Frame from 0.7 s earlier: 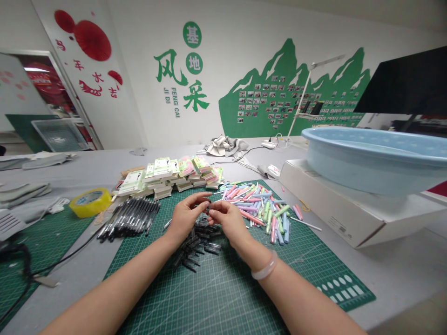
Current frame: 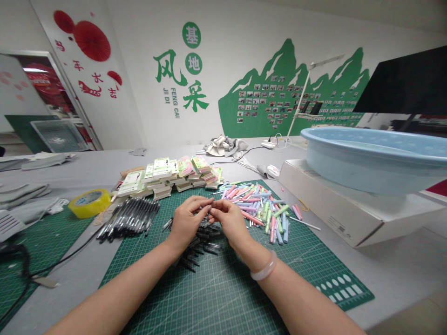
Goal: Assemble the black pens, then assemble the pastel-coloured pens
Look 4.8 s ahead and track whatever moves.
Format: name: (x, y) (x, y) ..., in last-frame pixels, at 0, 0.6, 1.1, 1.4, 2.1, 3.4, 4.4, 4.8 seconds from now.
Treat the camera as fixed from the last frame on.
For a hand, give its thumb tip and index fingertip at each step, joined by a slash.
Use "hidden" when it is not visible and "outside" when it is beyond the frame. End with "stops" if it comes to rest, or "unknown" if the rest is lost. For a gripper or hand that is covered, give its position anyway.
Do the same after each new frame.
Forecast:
black pen cap: (211, 207) (191, 196) hidden hidden hidden hidden hidden hidden
black pen cap: hidden hidden hidden (207, 235) (210, 210) (209, 208) (210, 209) (205, 209)
left hand: (209, 206)/(215, 201) (192, 198)/(195, 195) (190, 207)/(192, 208) (203, 209)/(203, 207) (200, 204)/(204, 200) (207, 207)/(213, 201) (209, 209)/(213, 208) (206, 203)/(206, 203)
right hand: (210, 210)/(211, 206) (209, 232)/(206, 230) (212, 244)/(212, 242) (209, 237)/(213, 237) (213, 216)/(210, 214) (210, 210)/(212, 207) (211, 211)/(214, 209) (206, 214)/(209, 210)

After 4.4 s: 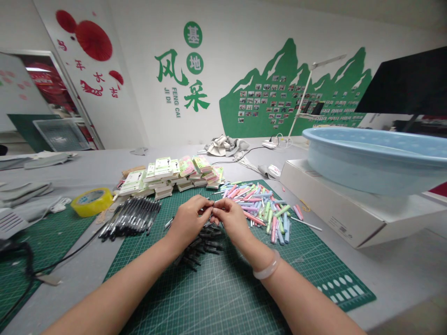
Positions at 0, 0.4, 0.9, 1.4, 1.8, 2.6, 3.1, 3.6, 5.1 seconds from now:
black pen cap: hidden hidden hidden hidden hidden hidden hidden (207, 224) (207, 211)
left hand: (211, 209)/(215, 208) (208, 203)/(207, 203) (196, 202)/(199, 198) (195, 201)/(198, 199) (192, 195)/(197, 194) (209, 221)/(209, 221) (202, 205)/(204, 199) (206, 225)/(207, 224) (205, 210)/(204, 205)
right hand: (213, 211)/(215, 208) (207, 214)/(210, 210) (216, 209)/(216, 207) (217, 210)/(216, 209) (214, 212)/(211, 206) (213, 209)/(209, 206) (215, 210)/(215, 208) (225, 200)/(230, 199) (210, 210)/(209, 207)

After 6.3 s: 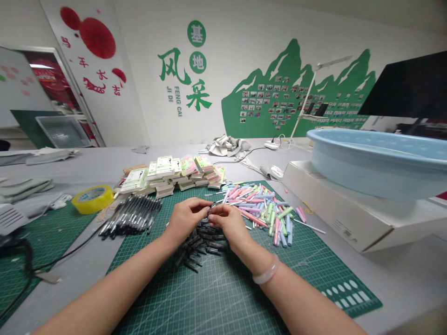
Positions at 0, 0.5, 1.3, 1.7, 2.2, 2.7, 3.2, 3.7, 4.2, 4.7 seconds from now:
black pen cap: (210, 210) (210, 210) (207, 211) (178, 207) hidden hidden hidden hidden hidden hidden
black pen cap: hidden hidden hidden hidden hidden (221, 206) (217, 208) (217, 207) (207, 213) (208, 210)
left hand: (208, 208)/(213, 206) (209, 208)/(213, 206) (207, 206)/(209, 205) (179, 205)/(180, 207) (184, 209)/(186, 211) (206, 210)/(205, 210) (213, 209)/(217, 205) (202, 204)/(205, 204) (206, 208)/(208, 205) (204, 203)/(203, 200)
right hand: (210, 217)/(211, 214) (210, 217)/(211, 214) (207, 216)/(209, 211) (224, 204)/(223, 204) (226, 204)/(226, 203) (226, 206)/(224, 205) (217, 210)/(219, 210) (220, 209)/(218, 207) (208, 218)/(206, 215) (212, 211)/(211, 208)

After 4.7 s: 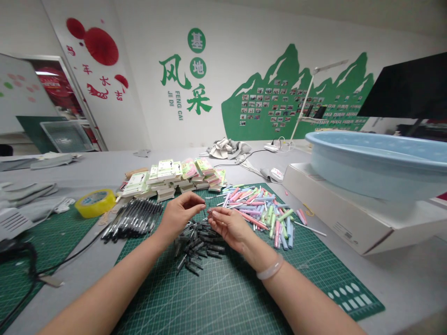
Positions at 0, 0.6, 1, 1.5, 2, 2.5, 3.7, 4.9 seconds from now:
black pen cap: (209, 213) (209, 214) (210, 216) (211, 213) (182, 197) hidden hidden hidden
black pen cap: hidden hidden hidden hidden hidden (224, 210) (216, 208) (207, 214)
left hand: (205, 206)/(204, 203) (209, 210)/(209, 209) (210, 211)/(211, 211) (211, 215)/(212, 215) (186, 200)/(186, 199) (203, 209)/(206, 207) (216, 207)/(217, 204) (207, 211)/(210, 209)
right hand: (213, 213)/(211, 211) (211, 217)/(210, 215) (212, 217)/(211, 215) (212, 218)/(213, 216) (225, 204)/(226, 208) (227, 205)/(227, 209) (217, 216)/(219, 210) (209, 217)/(205, 219)

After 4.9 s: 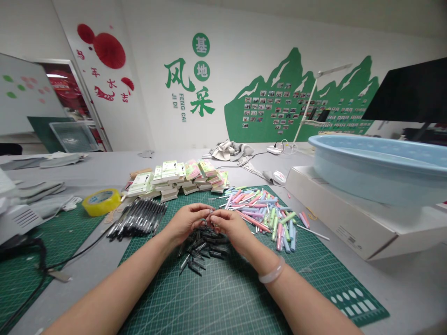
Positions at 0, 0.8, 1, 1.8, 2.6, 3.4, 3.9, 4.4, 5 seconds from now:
black pen cap: (210, 215) (212, 211) (211, 213) (193, 198) hidden hidden hidden hidden hidden
left hand: (211, 212)/(214, 210) (211, 209)/(208, 206) (211, 211)/(209, 207) (195, 200)/(194, 198) (179, 201)/(179, 199) (203, 219)/(211, 220) (196, 217)/(202, 216) (205, 224)/(208, 224) (201, 206)/(206, 203)
right hand: (212, 218)/(209, 220) (213, 215)/(207, 217) (211, 217)/(206, 220) (213, 212)/(210, 210) (228, 208)/(224, 206) (233, 215)/(227, 211) (226, 224)/(222, 220) (235, 219)/(228, 218) (233, 223)/(229, 221)

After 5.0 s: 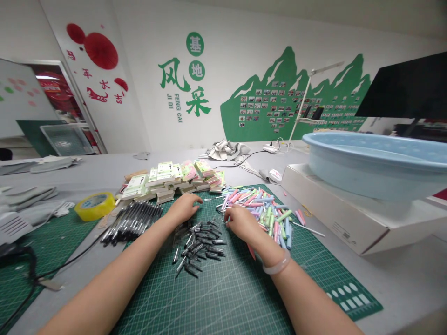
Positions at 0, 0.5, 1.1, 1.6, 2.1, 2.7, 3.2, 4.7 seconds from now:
black pen cap: hidden hidden hidden hidden hidden hidden (216, 219) (205, 223)
left hand: (197, 207)/(203, 203) (200, 203)/(213, 193) (182, 237)/(189, 237) (194, 229)/(195, 227) (173, 212)/(180, 210) (188, 219)/(189, 219) (206, 207)/(208, 206) (203, 218)/(205, 216)
right hand: (230, 223)/(226, 222) (229, 223)/(225, 221) (217, 231)/(213, 230) (221, 223)/(217, 222) (215, 229)/(209, 231) (215, 225)/(211, 227) (220, 219)/(216, 221) (206, 223)/(207, 219)

